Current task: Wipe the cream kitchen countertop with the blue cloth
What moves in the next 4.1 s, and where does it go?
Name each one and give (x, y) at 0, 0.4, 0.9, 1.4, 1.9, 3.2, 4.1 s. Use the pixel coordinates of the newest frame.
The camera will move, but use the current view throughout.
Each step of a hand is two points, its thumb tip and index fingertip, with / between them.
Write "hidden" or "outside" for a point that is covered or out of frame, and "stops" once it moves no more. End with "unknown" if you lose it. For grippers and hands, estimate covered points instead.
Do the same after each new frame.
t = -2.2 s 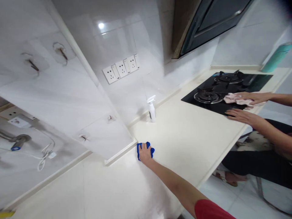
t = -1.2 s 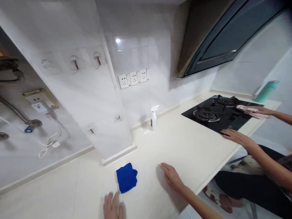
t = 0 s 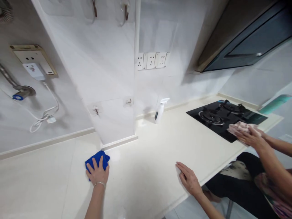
blue cloth: (97, 163) (122, 152) (141, 144) (135, 162) hidden (131, 138) (127, 157)
left hand: (106, 164)/(101, 157) (128, 157)/(126, 148) (146, 151)/(147, 141) (132, 171)/(139, 160) unknown

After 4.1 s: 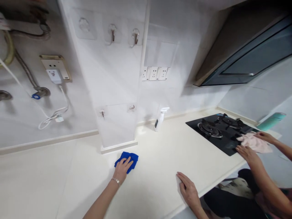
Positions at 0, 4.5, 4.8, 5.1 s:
blue cloth: (126, 162) (102, 171) (107, 179) (108, 178)
left hand: (122, 169)/(133, 161) (112, 171)/(111, 158) (119, 182)/(119, 168) (118, 182)/(119, 171)

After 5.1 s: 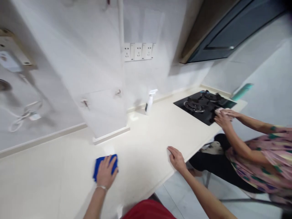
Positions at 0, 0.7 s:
blue cloth: (105, 167) (100, 161)
left hand: (115, 167)/(115, 158) (111, 157)/(106, 150)

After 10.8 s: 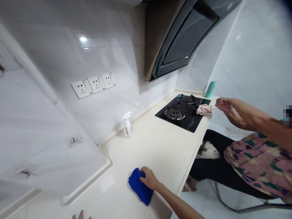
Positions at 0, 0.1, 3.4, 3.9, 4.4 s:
blue cloth: (141, 186) (145, 186) (138, 191) (135, 190) (135, 190)
right hand: (142, 177)/(140, 172) (141, 178)/(137, 175) (131, 212)/(128, 191) (137, 199)/(131, 186) (135, 199)/(132, 181)

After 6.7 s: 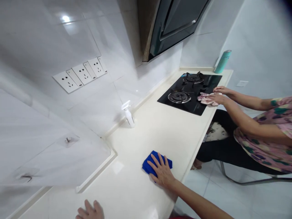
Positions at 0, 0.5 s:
blue cloth: (156, 164) (130, 141)
right hand: (152, 174)/(147, 161) (125, 147)/(124, 139)

